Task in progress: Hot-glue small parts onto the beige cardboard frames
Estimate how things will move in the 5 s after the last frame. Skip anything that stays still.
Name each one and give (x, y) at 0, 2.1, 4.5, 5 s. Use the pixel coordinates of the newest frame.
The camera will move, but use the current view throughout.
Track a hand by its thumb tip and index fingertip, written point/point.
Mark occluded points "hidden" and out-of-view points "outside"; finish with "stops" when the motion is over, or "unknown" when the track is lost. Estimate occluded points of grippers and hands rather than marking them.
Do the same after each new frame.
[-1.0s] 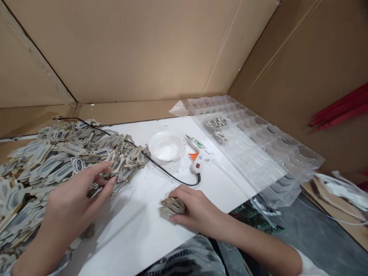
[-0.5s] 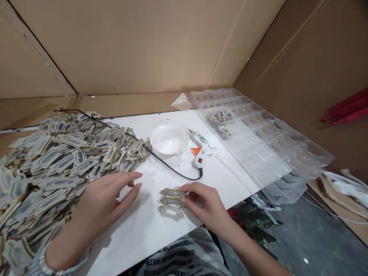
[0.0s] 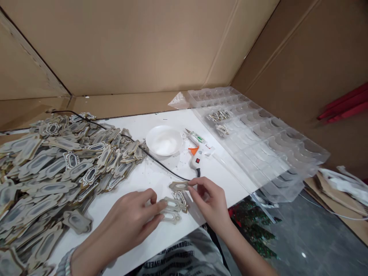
beige cardboard frame: (172, 204) hidden (163, 204) (163, 204)
beige cardboard frame: (179, 186) (193, 190) stops
right hand: (190, 187)/(187, 187) (244, 158)/(243, 146) (221, 162)/(188, 161) (196, 203)/(191, 192)

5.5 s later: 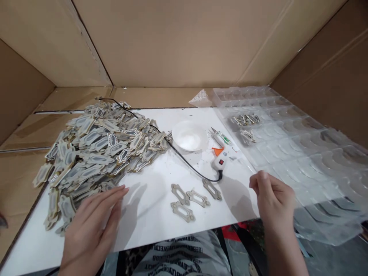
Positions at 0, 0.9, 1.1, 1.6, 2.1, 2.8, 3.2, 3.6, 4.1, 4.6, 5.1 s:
beige cardboard frame: (182, 212) (182, 212) (182, 212) (182, 212) (185, 212) (172, 215) (172, 212) (172, 211) (172, 208) (168, 194) (165, 196)
beige cardboard frame: (198, 199) (198, 199) (198, 199) (198, 199) (198, 199) (196, 196) (196, 196) (197, 194) (196, 194) (193, 193) (190, 193)
left hand: (120, 206)/(128, 194) (125, 242)/(133, 228) (132, 241)/(140, 222) (129, 247)/(135, 230) (128, 254)/(138, 253) (164, 242)/(175, 234) (167, 236)/(176, 229) (170, 233)/(179, 226) (170, 232)/(181, 223) (166, 216)/(174, 202) (119, 228)/(127, 216)
right hand: (248, 169)/(246, 181) (152, 235)/(149, 221) (156, 234)/(154, 219) (163, 244)/(159, 233) (194, 224)/(186, 223) (197, 209)/(190, 211) (202, 199)/(197, 200) (207, 197)/(201, 195) (209, 198)/(203, 196) (208, 199)/(199, 192) (198, 204)/(193, 195)

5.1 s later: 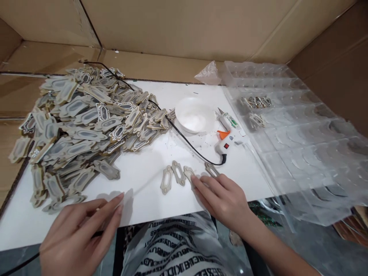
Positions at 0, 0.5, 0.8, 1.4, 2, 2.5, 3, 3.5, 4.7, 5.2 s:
beige cardboard frame: (167, 179) (167, 179) (167, 179) (167, 179) (171, 170) (171, 170) (171, 172) hidden (166, 181) (166, 181)
beige cardboard frame: (211, 170) (211, 170) (211, 170) (211, 170) (217, 170) (216, 168) (215, 168) (205, 172) (202, 173) (202, 173)
left hand: (114, 208)/(122, 197) (115, 223)/(124, 211) (110, 230)/(123, 226) (160, 196)/(165, 196) (173, 180)/(181, 178) (173, 179)/(180, 174) (176, 178)/(181, 171) (173, 174)/(187, 163) (282, 228)/(259, 196) (292, 246)/(283, 233)
right hand: (198, 186)/(193, 177) (151, 204)/(150, 187) (152, 223)/(149, 209) (167, 225)/(164, 223) (223, 175)/(216, 174) (225, 175)/(215, 173) (227, 178)/(213, 175) (211, 184)/(204, 176) unknown

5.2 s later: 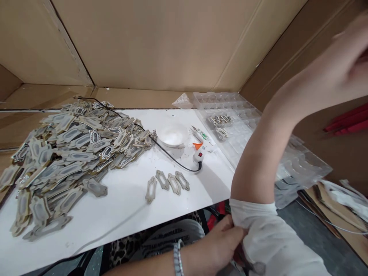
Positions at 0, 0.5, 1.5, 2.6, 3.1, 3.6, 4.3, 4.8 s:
beige cardboard frame: (151, 189) (151, 189) (151, 189) (151, 189) (150, 191) (152, 193) (138, 135) (140, 138)
white hot glue gun: (202, 143) (202, 143) (213, 129) (203, 140) (213, 124) (210, 134) (195, 160) (187, 169)
left hand: (256, 229)/(255, 224) outside/(256, 275) (199, 196)/(202, 188) (194, 178)/(196, 167) (135, 191)/(157, 181) (146, 192)/(155, 184) (131, 145)/(137, 141) (133, 149)/(138, 147)

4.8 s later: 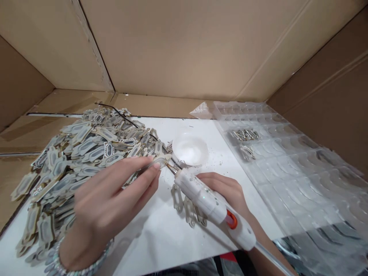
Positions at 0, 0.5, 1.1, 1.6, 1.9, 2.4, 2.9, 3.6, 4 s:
beige cardboard frame: (158, 162) (142, 154) (159, 164) (159, 165) (159, 164) (159, 164) (159, 164) (187, 192) (192, 195)
white hot glue gun: (209, 203) (225, 192) (214, 199) (214, 197) (214, 197) (214, 197) (216, 197) (242, 169) hidden
left hand: (148, 173)/(155, 173) (139, 167)/(136, 161) (151, 175)/(157, 175) (151, 175)/(157, 178) (150, 176)/(157, 180) (150, 175)/(157, 181) (148, 177)/(154, 180) (179, 197)/(173, 187) (183, 199)/(177, 186)
right hand: (201, 190)/(194, 188) (211, 193)/(204, 188) (202, 199)/(192, 191) (201, 196)/(193, 189) (202, 197)/(194, 190) (202, 197)/(195, 190) (202, 197)/(195, 191) (212, 177)/(209, 174) unknown

